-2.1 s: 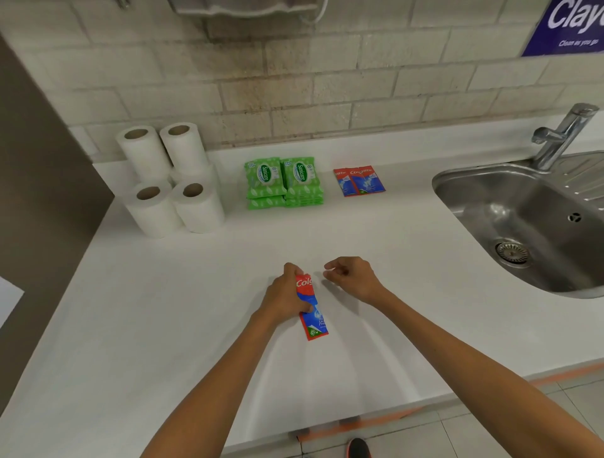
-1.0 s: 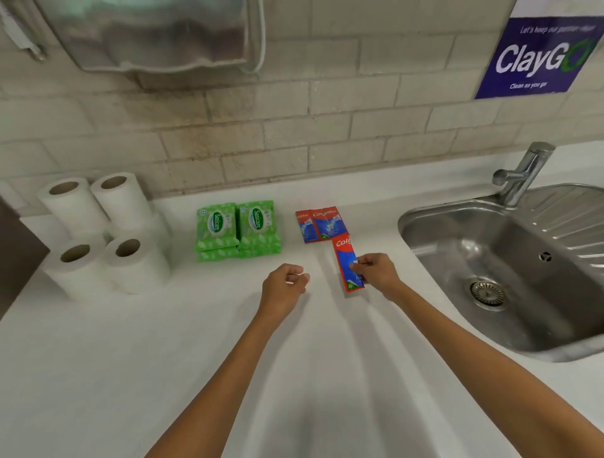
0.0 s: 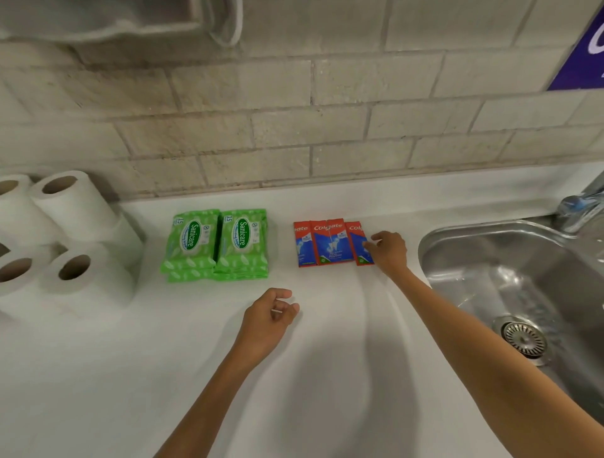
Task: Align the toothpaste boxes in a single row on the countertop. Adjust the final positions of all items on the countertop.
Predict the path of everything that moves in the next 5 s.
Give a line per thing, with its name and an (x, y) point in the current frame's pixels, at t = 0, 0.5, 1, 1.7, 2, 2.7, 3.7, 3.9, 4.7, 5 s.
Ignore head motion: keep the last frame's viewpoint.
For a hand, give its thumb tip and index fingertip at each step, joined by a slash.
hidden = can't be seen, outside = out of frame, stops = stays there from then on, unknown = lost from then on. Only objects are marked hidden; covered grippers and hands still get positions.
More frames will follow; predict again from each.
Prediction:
left hand: (294, 308)/(292, 295) (315, 298)/(312, 289) (312, 298)/(308, 289) (323, 265)/(321, 241) (328, 269)/(325, 246) (329, 272)/(321, 247) (333, 270)/(315, 240) (333, 269)/(311, 241) (191, 229)/(175, 219) (182, 241)/(159, 236)
right hand: (364, 241)/(372, 239) (357, 267)/(357, 255) (352, 264)/(354, 250) (347, 266)/(344, 242) (343, 266)/(341, 245) (336, 268)/(339, 245) (333, 269)/(342, 243) (333, 269)/(342, 243) (253, 287)/(271, 237) (236, 284)/(271, 231)

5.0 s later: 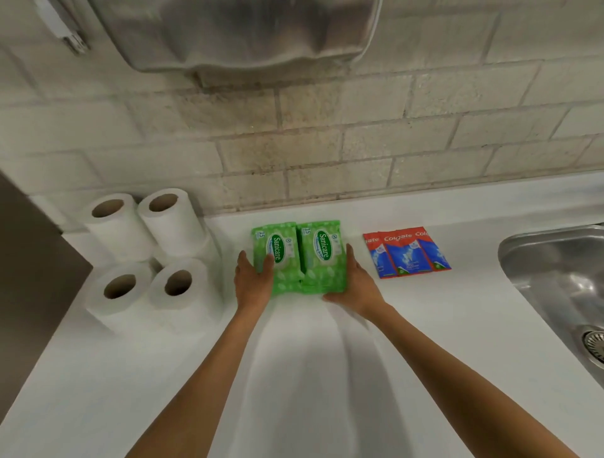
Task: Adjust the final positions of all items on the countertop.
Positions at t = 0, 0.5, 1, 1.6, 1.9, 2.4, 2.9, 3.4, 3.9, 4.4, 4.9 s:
white toilet paper roll: (126, 301) (126, 301) (126, 301) (126, 301) (126, 301) (126, 301) (137, 298) (139, 296) (96, 283) (68, 177) (95, 179)
white toilet paper roll: (186, 296) (186, 296) (186, 296) (186, 296) (186, 296) (186, 296) (186, 296) (183, 299) (165, 281) (153, 169) (153, 172)
left hand: (269, 254)/(241, 250) (278, 260)/(268, 258) (274, 261)/(267, 251) (275, 261)/(267, 253) (272, 259)/(242, 247) (160, 288)/(158, 271) (125, 315)/(86, 285) (155, 312)/(113, 284) (108, 299)/(58, 271) (81, 189)/(22, 161) (107, 191)/(57, 165)
right hand: (321, 296)/(349, 242) (319, 292)/(327, 247) (318, 291)/(326, 246) (317, 290)/(329, 245) (317, 284)/(341, 231) (224, 312)/(240, 269) (177, 333)/(216, 277) (171, 329)/(206, 281) (150, 313)/(190, 262) (137, 195)/(180, 151) (137, 197)/(182, 158)

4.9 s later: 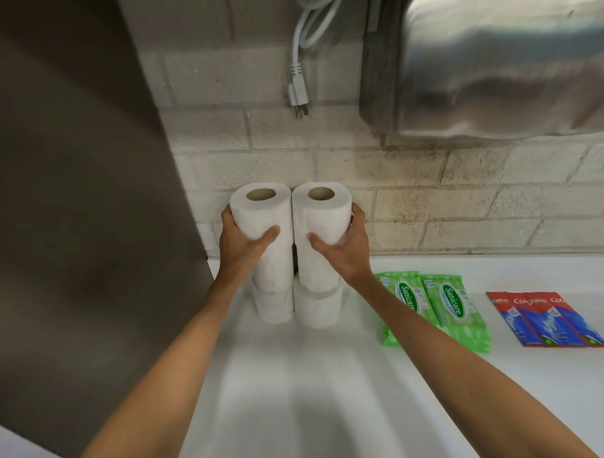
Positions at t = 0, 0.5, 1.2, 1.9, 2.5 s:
left hand: (279, 227)/(238, 201) (251, 217)/(230, 208) (243, 256)/(258, 261) (231, 260)/(243, 266) (238, 268)/(248, 279)
right hand: (307, 236)/(344, 204) (330, 228)/(355, 216) (344, 260)/(334, 260) (329, 259)/(328, 262) (327, 266)/(329, 271)

